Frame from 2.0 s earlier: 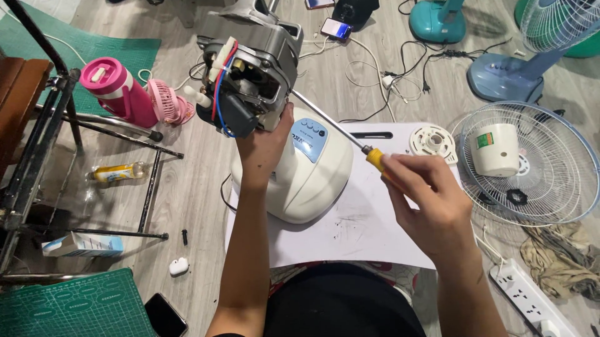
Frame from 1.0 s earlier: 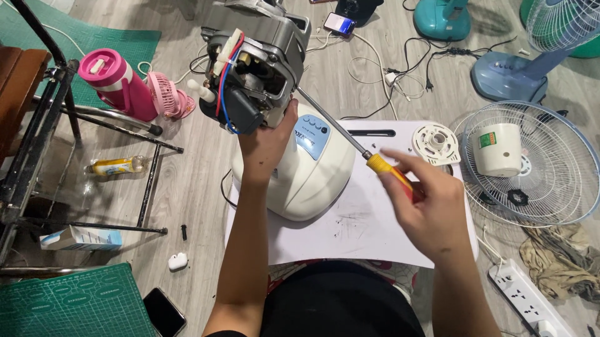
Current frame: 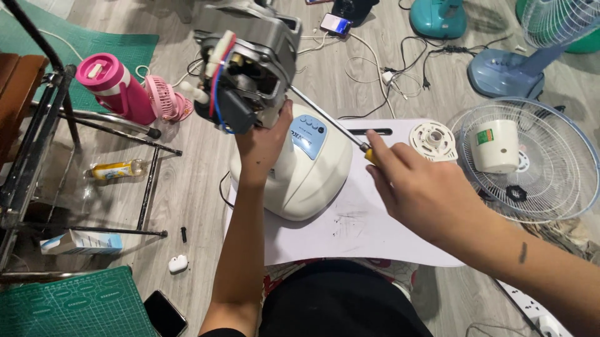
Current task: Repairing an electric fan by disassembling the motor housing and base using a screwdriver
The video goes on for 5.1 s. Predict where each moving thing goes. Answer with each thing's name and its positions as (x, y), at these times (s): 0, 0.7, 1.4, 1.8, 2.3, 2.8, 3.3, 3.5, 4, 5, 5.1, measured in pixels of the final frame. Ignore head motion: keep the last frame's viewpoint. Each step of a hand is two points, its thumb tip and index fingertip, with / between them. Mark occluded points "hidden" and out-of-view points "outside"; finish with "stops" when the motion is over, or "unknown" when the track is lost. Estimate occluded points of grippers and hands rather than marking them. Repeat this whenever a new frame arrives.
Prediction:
left hand: (290, 105)/(271, 91) (287, 104)/(266, 88) (285, 104)/(265, 89) (285, 106)/(265, 91) (284, 104)/(263, 88) stops
right hand: (376, 168)/(372, 130) (372, 159)/(365, 165) (389, 165)/(376, 125) (372, 166)/(369, 152) (388, 152)/(388, 120) (360, 165)/(371, 152) (371, 160)/(378, 135) (369, 162)/(373, 162) (381, 152)/(377, 126) (364, 171)/(375, 180) (367, 168)/(376, 179)

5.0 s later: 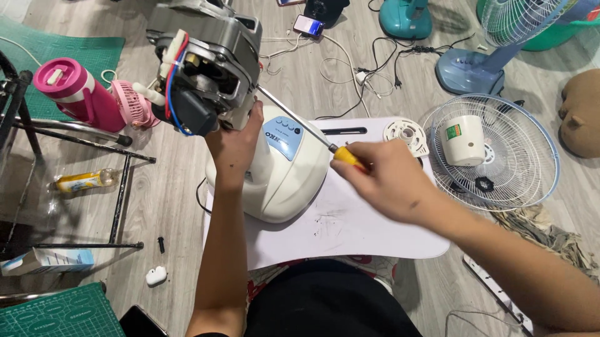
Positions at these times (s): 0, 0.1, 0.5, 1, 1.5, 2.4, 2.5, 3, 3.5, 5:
yellow and red handled screwdriver: (330, 146) (332, 145) (330, 145) (338, 135) (338, 133) (341, 134) (338, 138) (340, 134) stops
left hand: (266, 106)/(233, 86) (264, 106)/(234, 87) (265, 109)/(230, 91) (262, 106)/(235, 90) (260, 107)/(236, 90) (263, 108)/(237, 92) (262, 108)/(236, 91) (263, 112)/(246, 95) (239, 111)/(226, 91) (252, 93)/(215, 66)
right hand: (339, 168)/(351, 177) (343, 165)/(352, 176) (347, 157)/(340, 129) (348, 160)/(355, 135) (364, 148)/(353, 120) (363, 151)/(359, 121) (360, 150)/(354, 137) (357, 156)/(350, 128) (375, 147)/(359, 126) (364, 154)/(365, 131)

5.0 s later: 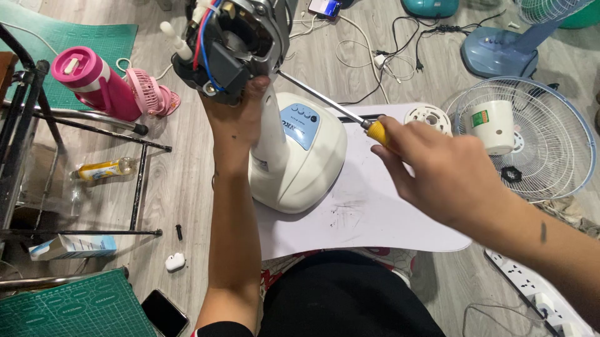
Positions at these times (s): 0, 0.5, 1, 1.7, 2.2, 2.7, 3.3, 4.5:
yellow and red handled screwdriver: (360, 121) (368, 104) (363, 73) (376, 147) (426, 148) (445, 158) stops
white Senko fan with exposed motor: (264, 112) (264, 114) (264, 117) (246, 139) (213, 122) (229, 115) (272, 102) (293, 116)
round white slotted motor cover plate: (428, 119) (428, 119) (428, 119) (428, 119) (428, 119) (428, 119) (438, 110) outside
left hand: (265, 78)/(225, 51) (257, 79)/(230, 57) (253, 79)/(228, 58) (269, 118)/(228, 100) (244, 103)/(211, 67) (240, 101)/(270, 85) (256, 54)/(319, 69) (283, 54)/outside
right hand: (384, 143)/(385, 118) (390, 150)/(389, 122) (395, 146)/(388, 113) (387, 198)/(385, 178) (403, 209)/(400, 189) (422, 181)/(426, 160) (422, 143)/(434, 97) (272, 82)/outside

